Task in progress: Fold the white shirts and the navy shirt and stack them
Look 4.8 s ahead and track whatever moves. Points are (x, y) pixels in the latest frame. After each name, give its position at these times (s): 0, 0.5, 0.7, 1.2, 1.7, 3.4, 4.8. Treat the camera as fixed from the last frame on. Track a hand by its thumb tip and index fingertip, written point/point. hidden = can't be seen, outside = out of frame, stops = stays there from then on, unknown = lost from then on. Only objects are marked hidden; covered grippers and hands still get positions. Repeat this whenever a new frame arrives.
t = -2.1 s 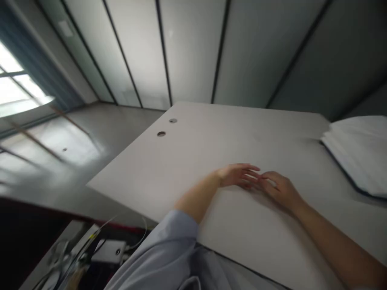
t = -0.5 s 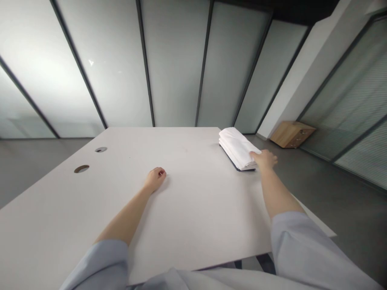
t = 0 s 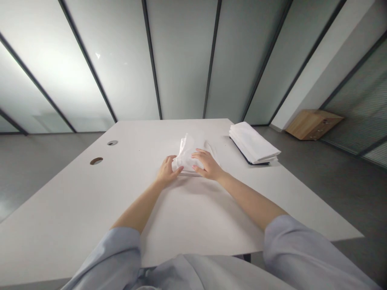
white shirt: (190, 155) (190, 154) (180, 155) (178, 155) (182, 166) (182, 159) (165, 171)
left hand: (182, 167)/(178, 157) (179, 163)/(178, 166) (145, 155)/(147, 157) (172, 165)/(169, 164) (177, 172)/(167, 161) (122, 166)/(120, 163) (173, 197)/(175, 179)
right hand: (193, 166)/(190, 159) (194, 166)/(194, 160) (193, 169)/(195, 162) (196, 170)/(204, 168) (205, 161)/(208, 156) (231, 160)/(231, 164) (213, 171)/(211, 174)

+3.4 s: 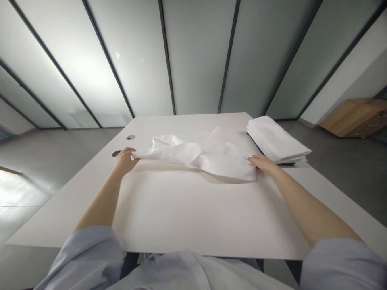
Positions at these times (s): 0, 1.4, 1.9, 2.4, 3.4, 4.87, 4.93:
white shirt: (193, 155) (176, 166) (146, 161) (125, 158) (120, 162) stops
white shirt: (278, 138) (278, 138) (278, 138) (274, 137) (210, 153) (212, 161) (210, 160)
left hand: (138, 159)/(137, 155) (184, 191)/(186, 173) unknown
right hand: (248, 158)/(247, 162) (226, 168)/(224, 171) (288, 146)/(284, 148) (287, 149)/(296, 149) (215, 172)/(208, 168) (237, 156)/(234, 155) (230, 159)/(226, 157)

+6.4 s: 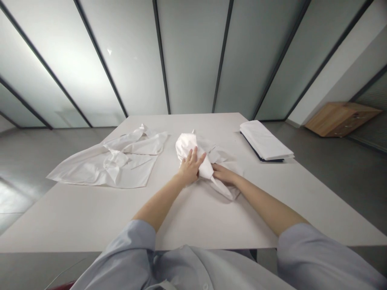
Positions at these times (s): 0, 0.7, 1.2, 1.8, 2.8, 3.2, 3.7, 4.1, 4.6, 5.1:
white shirt: (203, 163) (184, 152) (155, 151) (126, 149) stops
white shirt: (266, 140) (266, 140) (266, 140) (263, 140) (217, 153) (202, 156) (204, 156) (206, 155) (199, 153) (192, 158)
left hand: (196, 173)/(204, 155) (183, 157)/(183, 149) unknown
right hand: (208, 173)/(202, 168) (253, 151)/(250, 152) (250, 152)/(246, 152) (282, 150)/(287, 149) (218, 163)/(219, 161) (218, 157)/(218, 162) (234, 151)/(236, 146) (228, 158)/(228, 156) (213, 164)/(217, 168) (210, 169)/(210, 163)

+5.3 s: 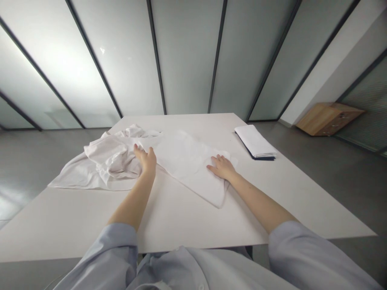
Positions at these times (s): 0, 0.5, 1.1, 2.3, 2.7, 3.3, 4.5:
white shirt: (189, 161) (197, 163) (197, 163) (192, 159) (197, 160) (200, 172) (121, 150)
left hand: (150, 147)/(140, 141) (184, 168)/(183, 160) (184, 168)/(183, 158) (170, 157)/(171, 159) (188, 167)/(182, 158) (189, 170)/(190, 164) (160, 144)/(156, 132)
right hand: (208, 167)/(211, 159) (232, 156)/(228, 152) (227, 159)/(232, 155) (211, 158)/(213, 155) unknown

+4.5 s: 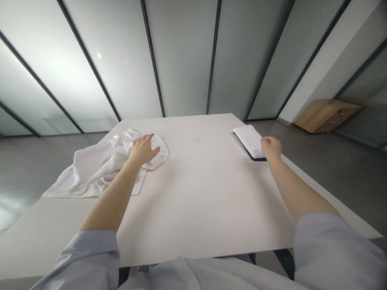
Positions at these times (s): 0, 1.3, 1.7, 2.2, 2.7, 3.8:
white shirt: (250, 141) (198, 155) (197, 150) (200, 160) (201, 161) (209, 163)
left hand: (157, 148)/(154, 136) (188, 170)/(190, 167) (166, 157)/(166, 155) (189, 170)/(188, 160) (189, 171)/(187, 162) (183, 165)/(184, 166)
right hand: (261, 141)/(260, 141) (201, 171)/(202, 163) (213, 162)/(217, 157) (209, 164)/(209, 165) (229, 156)/(229, 153) (221, 154)/(224, 153)

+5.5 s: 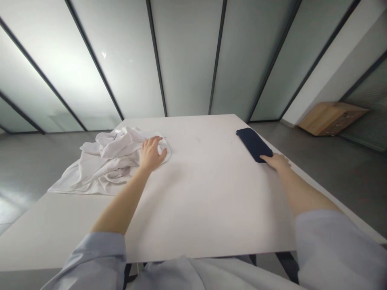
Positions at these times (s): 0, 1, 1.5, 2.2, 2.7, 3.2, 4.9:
navy shirt: (255, 145) (190, 151) (196, 157) (193, 157) (193, 156) (189, 155) (189, 161)
left hand: (164, 149)/(162, 139) (194, 169)/(193, 163) (193, 162)/(192, 171) (184, 159)/(185, 153) (196, 172)/(195, 163) (168, 154)/(164, 147) unknown
right hand: (261, 154)/(268, 153) (209, 165)/(206, 166) (212, 162)/(209, 163) (196, 180)/(195, 172) (198, 177)/(194, 166) (198, 179)/(196, 174) (207, 166)/(211, 163)

